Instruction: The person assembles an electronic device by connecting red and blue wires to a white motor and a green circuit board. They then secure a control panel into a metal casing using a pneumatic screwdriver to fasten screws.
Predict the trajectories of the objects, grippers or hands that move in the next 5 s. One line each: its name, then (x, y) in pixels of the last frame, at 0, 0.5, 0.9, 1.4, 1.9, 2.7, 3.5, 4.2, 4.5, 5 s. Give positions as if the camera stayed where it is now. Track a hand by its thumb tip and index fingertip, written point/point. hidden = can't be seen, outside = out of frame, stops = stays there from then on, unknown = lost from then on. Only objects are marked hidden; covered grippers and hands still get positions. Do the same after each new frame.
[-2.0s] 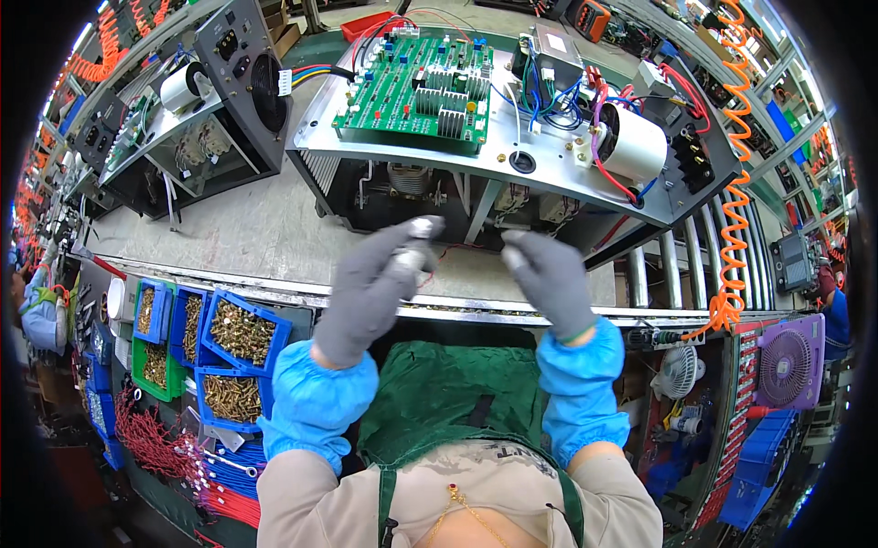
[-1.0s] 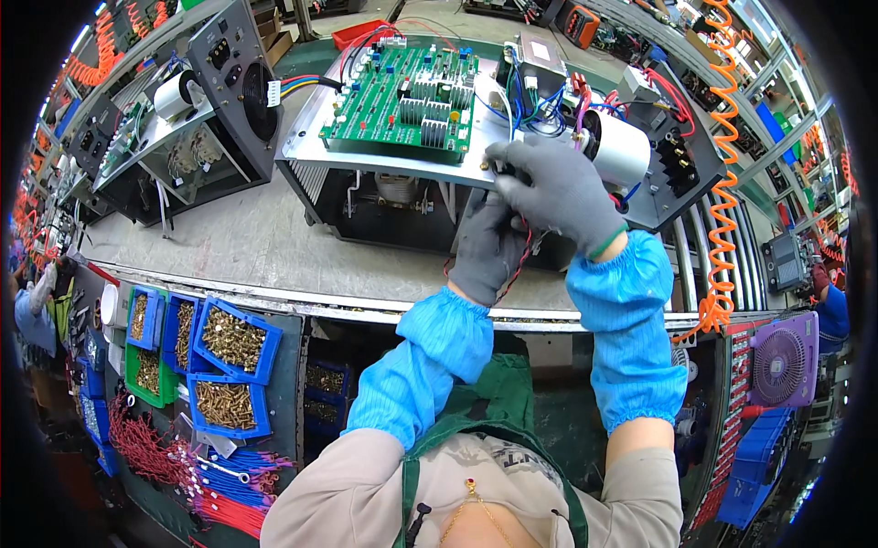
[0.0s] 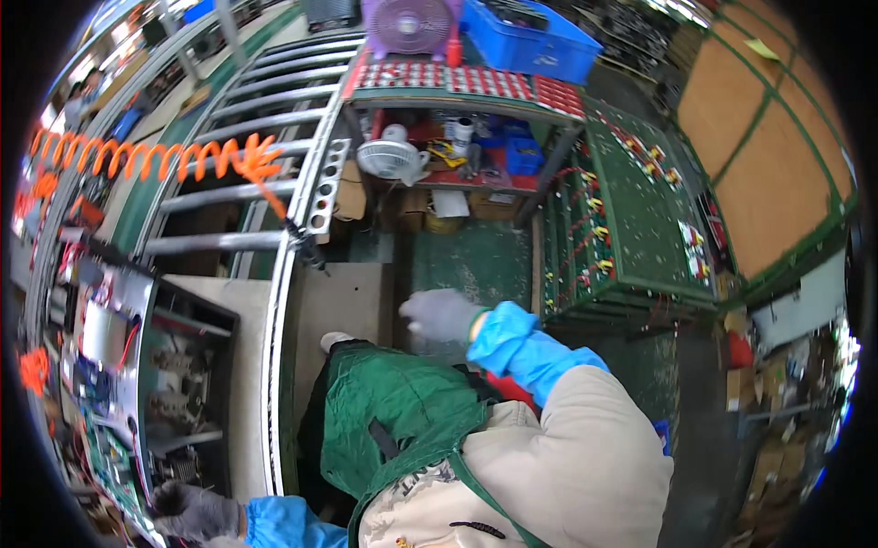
small green circuit board with red capacitors and twisted lead: hidden (699, 264) (699, 264) (696, 246) (694, 247) (646, 255) (649, 246) (554, 307) (534, 278) (582, 278)
small green circuit board with red capacitors and twisted lead: hidden (691, 236) (691, 236) (691, 236) (691, 236) (644, 237) (635, 244) (625, 253) stops
left hand: (165, 481)/(163, 483) (183, 451)/(174, 441) (191, 489)/(194, 485) (187, 473)/(184, 463) (196, 456)/(197, 448) (207, 437)/(208, 427) (220, 443)/(220, 434) (293, 392)/(297, 379) (306, 390)/(313, 375) (305, 388)/(314, 376)
right hand: (416, 328)/(412, 317) (667, 260)/(679, 258) (677, 267)/(690, 258) (683, 261)/(690, 257) (680, 257)/(686, 257) (607, 258)/(627, 228) (619, 250)/(621, 223) (557, 299)/(544, 244) (539, 284)/(529, 237) (569, 285)/(591, 257)

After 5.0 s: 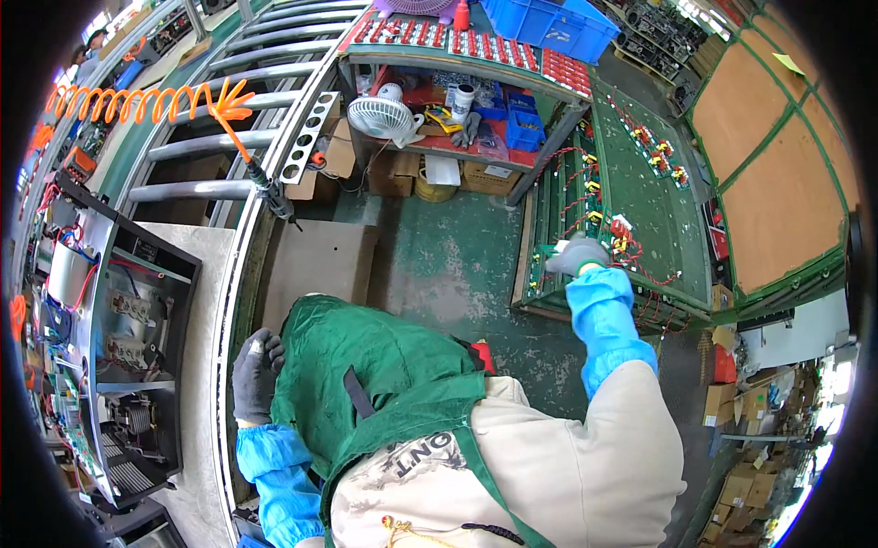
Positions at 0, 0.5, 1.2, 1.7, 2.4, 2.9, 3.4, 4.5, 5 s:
small green circuit board with red capacitors and twisted lead: (556, 253) (628, 222) (351, 323) (223, 396) (239, 392) (253, 411) (252, 407) (186, 369) (178, 342)
left hand: (255, 340)/(267, 329) (240, 346)/(251, 335) (271, 326)/(315, 306) (221, 447)/(222, 392) (252, 403)/(245, 386) (268, 425)/(262, 409) (266, 419)/(260, 403) (198, 377)/(192, 365) (190, 351)/(181, 338)
right hand: (552, 267)/(580, 241) (628, 232)/(640, 226) (395, 337)/(322, 312) (223, 368)/(205, 330) (118, 334)/(107, 333) (128, 338)/(142, 330) (121, 342)/(121, 340) (57, 363)/(59, 359) unknown

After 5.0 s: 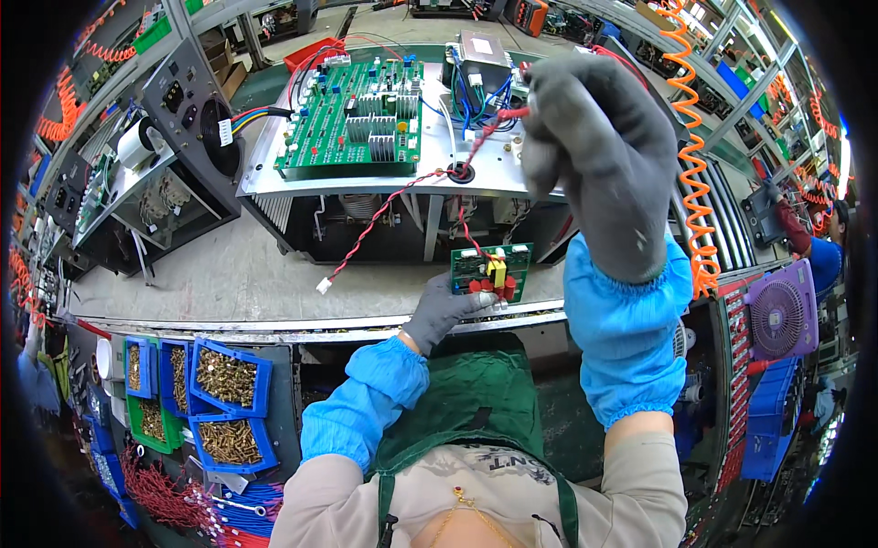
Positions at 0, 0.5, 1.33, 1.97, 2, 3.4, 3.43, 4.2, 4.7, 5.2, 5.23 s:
small green circuit board with red capacitors and twisted lead: (490, 273) (478, 257) (492, 243) (501, 245) (501, 246) (488, 228) (488, 226) (489, 223) (493, 219) (484, 220) (484, 220)
pneumatic screwdriver: (634, 317) (634, 317) (634, 317) (634, 317) (634, 317) (634, 317) (634, 317) (634, 317) (634, 317) (615, 326) (612, 323)
left hand: (492, 298)/(490, 271) (474, 287)/(469, 254) (485, 272)/(474, 233) (481, 259)/(463, 230) (476, 254)/(462, 232) (465, 256)/(463, 251) (470, 252)/(469, 248) (489, 250)/(487, 234) (485, 246)/(485, 233) (503, 294)/(500, 277) (505, 303)/(500, 283)
right hand: (543, 111)/(516, 80) (526, 249)/(519, 245) (525, 245)/(520, 246) (529, 220)/(522, 205) (529, 220)/(523, 205) (522, 205)/(527, 193) (522, 204)/(527, 193) (482, 268)/(492, 266) (530, 262)/(536, 261) (627, 327)/(635, 303) (628, 326)/(635, 301)

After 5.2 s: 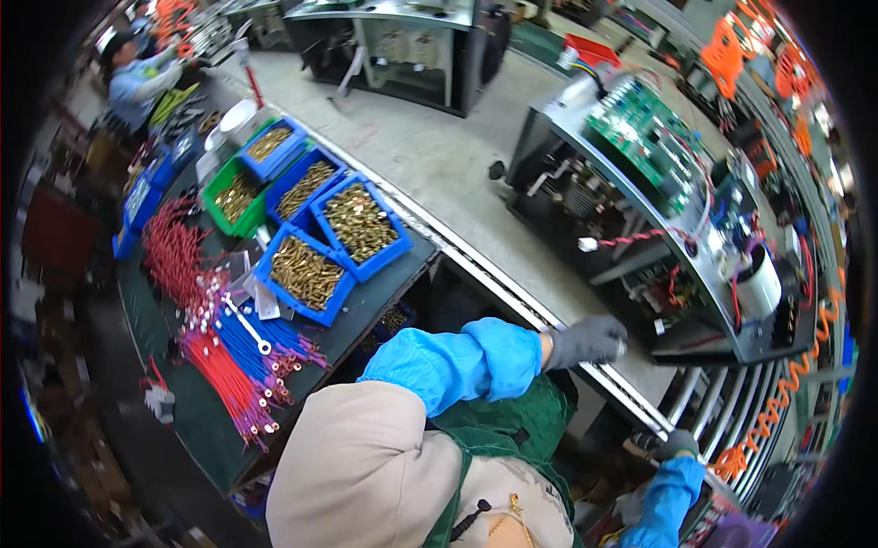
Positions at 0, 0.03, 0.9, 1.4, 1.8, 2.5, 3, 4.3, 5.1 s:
pneumatic screwdriver: (649, 448) (650, 443) (560, 371) (560, 377) (570, 404) (580, 429) (579, 416) (568, 409) (598, 399)
left hand: (622, 352)/(624, 339) (617, 360)/(621, 344) (276, 188)/(269, 180) (257, 199)/(257, 189) (230, 193)/(231, 192) (306, 115)/(320, 106) (598, 286)/(601, 295) (595, 291)/(597, 300) (641, 292)/(636, 301)
right hand: (652, 457)/(670, 444) (654, 456)/(673, 442) (587, 363)/(578, 355) (577, 374)/(569, 360) (584, 404)/(563, 395) (586, 445)/(587, 404) (566, 439)/(589, 397) (559, 433)/(581, 394) (598, 412)/(625, 384)

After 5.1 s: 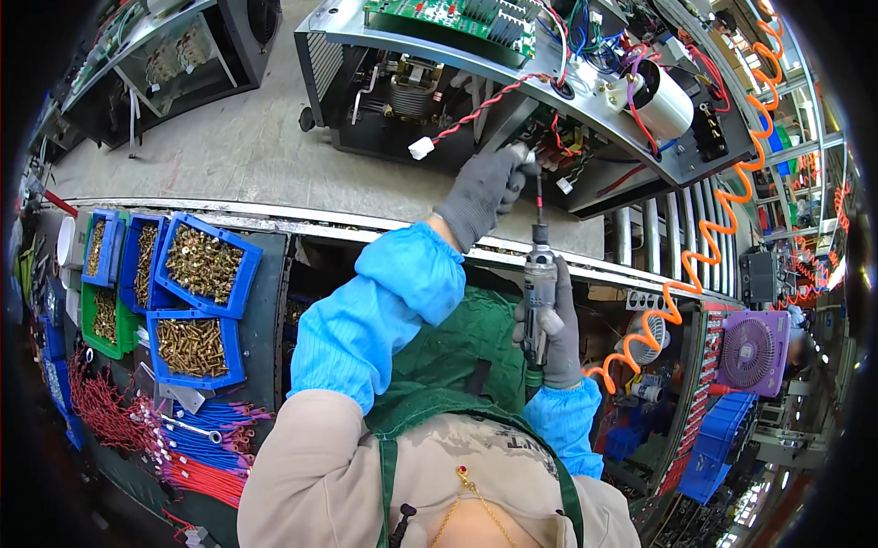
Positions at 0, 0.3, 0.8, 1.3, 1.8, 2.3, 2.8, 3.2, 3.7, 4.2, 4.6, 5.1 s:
pneumatic screwdriver: (539, 299) (526, 270) (520, 266) (521, 264) (521, 271) (516, 308) (514, 313) (521, 297) (522, 271) (519, 266) (517, 296) (523, 318)
left hand: (527, 162)/(526, 173) (526, 151)/(544, 171) (505, 162)/(517, 179) (526, 172)/(527, 175) (530, 175)/(527, 176) (485, 169)/(491, 174) (495, 165)/(497, 176) (506, 164)/(513, 173) (507, 185)/(510, 185) (487, 179)/(490, 179) (485, 168)/(489, 174) (506, 170)/(498, 189)
right hand: (546, 309)/(559, 261) (523, 280)/(547, 236) (532, 270)/(543, 230) (547, 267)/(539, 228) (547, 280)/(537, 239) (533, 322)/(529, 272) (531, 323)/(525, 276) (541, 304)/(533, 261) (529, 274)/(542, 235) (539, 262)/(535, 230) (524, 304)/(533, 256) (535, 325)/(532, 277)

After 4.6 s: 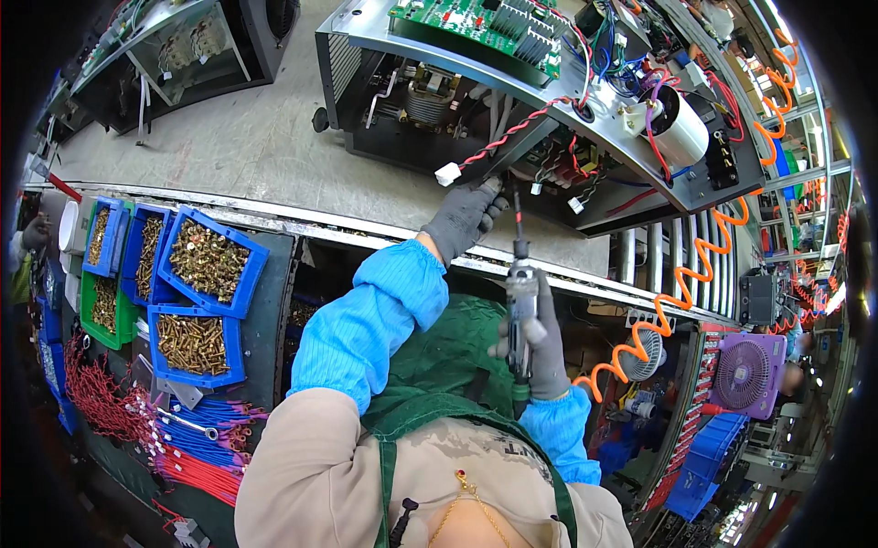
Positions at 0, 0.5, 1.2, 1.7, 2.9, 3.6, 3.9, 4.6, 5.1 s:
pneumatic screwdriver: (521, 311) (526, 333) (534, 302) (534, 301) (499, 280) (545, 327) stops
left hand: (496, 181)/(500, 187) (517, 184)/(508, 202) (515, 193)/(510, 184) (516, 191)/(511, 182) (499, 203)/(492, 196) (535, 217)/(539, 215) (534, 209)/(537, 209) (542, 201)/(529, 212) (538, 199)/(530, 215)
right hand: (529, 320)/(539, 272) (538, 341)/(537, 292) (541, 309)/(547, 270) (544, 306)/(546, 265) (496, 277)/(518, 243) (552, 338)/(557, 293) (552, 343)/(558, 298) (541, 343)/(553, 298) (553, 338)/(550, 298)

